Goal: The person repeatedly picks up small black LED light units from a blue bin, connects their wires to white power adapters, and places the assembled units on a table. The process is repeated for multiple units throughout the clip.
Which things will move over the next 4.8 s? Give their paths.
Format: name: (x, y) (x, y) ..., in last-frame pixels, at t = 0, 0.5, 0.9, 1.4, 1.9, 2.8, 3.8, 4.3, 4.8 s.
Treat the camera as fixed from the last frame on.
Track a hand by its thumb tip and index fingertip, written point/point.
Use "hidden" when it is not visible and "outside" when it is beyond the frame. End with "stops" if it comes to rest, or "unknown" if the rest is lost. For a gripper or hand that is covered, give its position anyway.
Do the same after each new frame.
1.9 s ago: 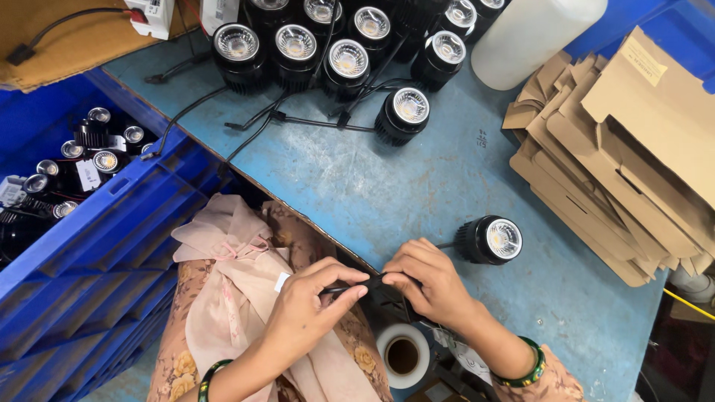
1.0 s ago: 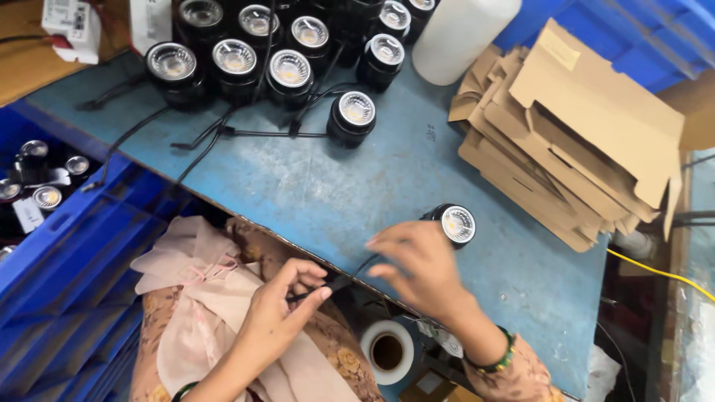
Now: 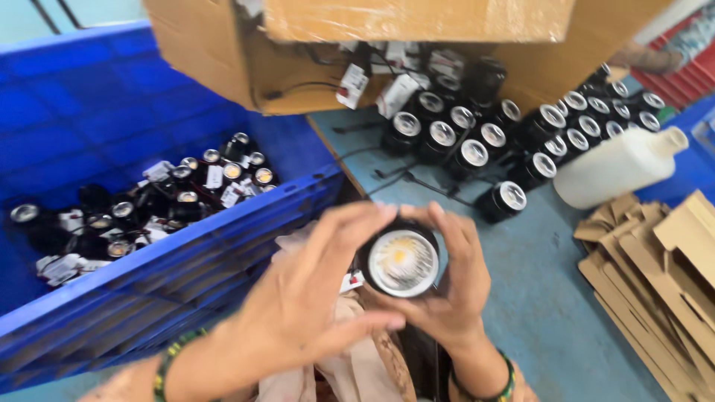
black LED spotlight with cable: (400, 261) (288, 188) (226, 148) (168, 110) (226, 120) hidden (278, 180) (276, 179) hidden
white power adapter with wires: (352, 280) (285, 217) (251, 184) (221, 156) (211, 169) hidden hidden hidden hidden
right hand: (368, 283)/(437, 211) (272, 137)/(285, 94) (280, 177)/(285, 171) (292, 190)/(300, 191) (291, 191)/(304, 195) (290, 190)/(305, 196) (288, 192)/(301, 195) (287, 197)/(297, 196) (269, 192)/(276, 188)

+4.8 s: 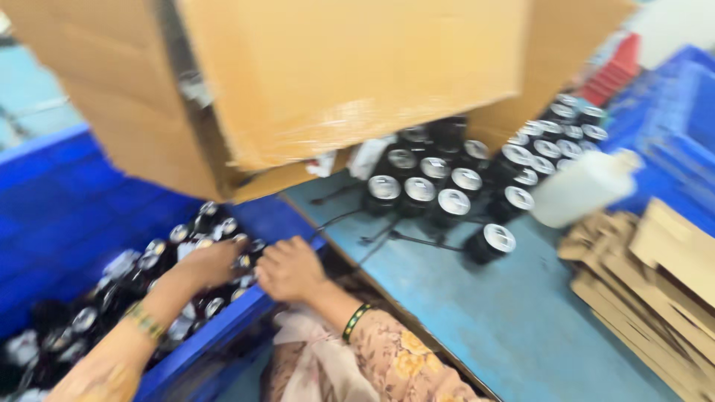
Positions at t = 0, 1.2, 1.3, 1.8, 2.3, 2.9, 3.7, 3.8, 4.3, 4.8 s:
black LED spotlight with cable: (490, 242) (560, 297) (567, 302) (604, 322) stops
white power adapter with wires: (323, 164) (323, 164) (323, 164) (323, 164) (333, 169) (396, 398) (396, 359) (399, 357) hidden hidden
left hand: (257, 272)/(257, 238) (280, 268)/(268, 255) (282, 269)/(270, 255) (256, 196)/(263, 178) (322, 210)/(320, 188) (409, 337)/(414, 331) (425, 357)/(423, 342) (430, 354)/(428, 340) (431, 353)/(432, 342) (429, 351)/(422, 326)
right hand: (257, 274)/(263, 268) (525, 297)/(550, 263) (527, 301)/(557, 266) (463, 302)/(467, 280) (454, 309)/(454, 294) (452, 317)/(457, 304) (452, 341)/(448, 331) (452, 341)/(448, 336) (448, 345)/(448, 338) (444, 344)/(447, 335)

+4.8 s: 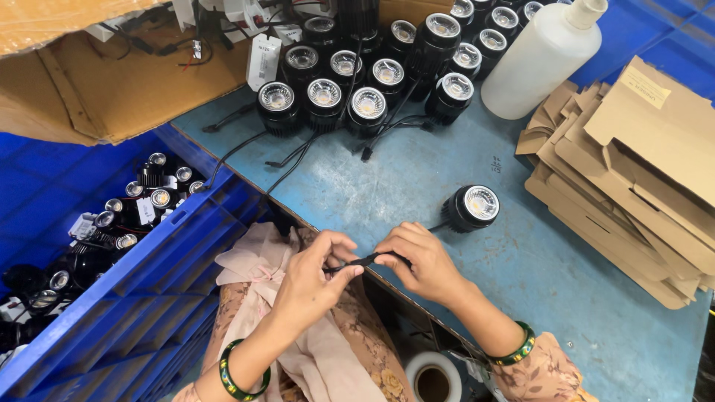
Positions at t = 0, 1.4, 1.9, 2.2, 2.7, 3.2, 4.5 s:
black LED spotlight with cable: (471, 208) (465, 206) (465, 213) (381, 241) (102, 373) outside hidden
white power adapter with wires: hidden (333, 288) (352, 281) (285, 282) (195, 325) (49, 297) hidden
left hand: (359, 269)/(350, 245) (322, 296)/(318, 276) (351, 289)/(346, 271) (292, 290)/(280, 259) (215, 334)/(206, 291) (93, 304)/(59, 254) (168, 164)/(166, 140)
right hand: (378, 261)/(381, 251) (443, 208)/(477, 172) (455, 217)/(493, 175) (393, 244)/(420, 190) (234, 344)/(212, 269) (120, 293)/(52, 208) (231, 205)/(234, 201)

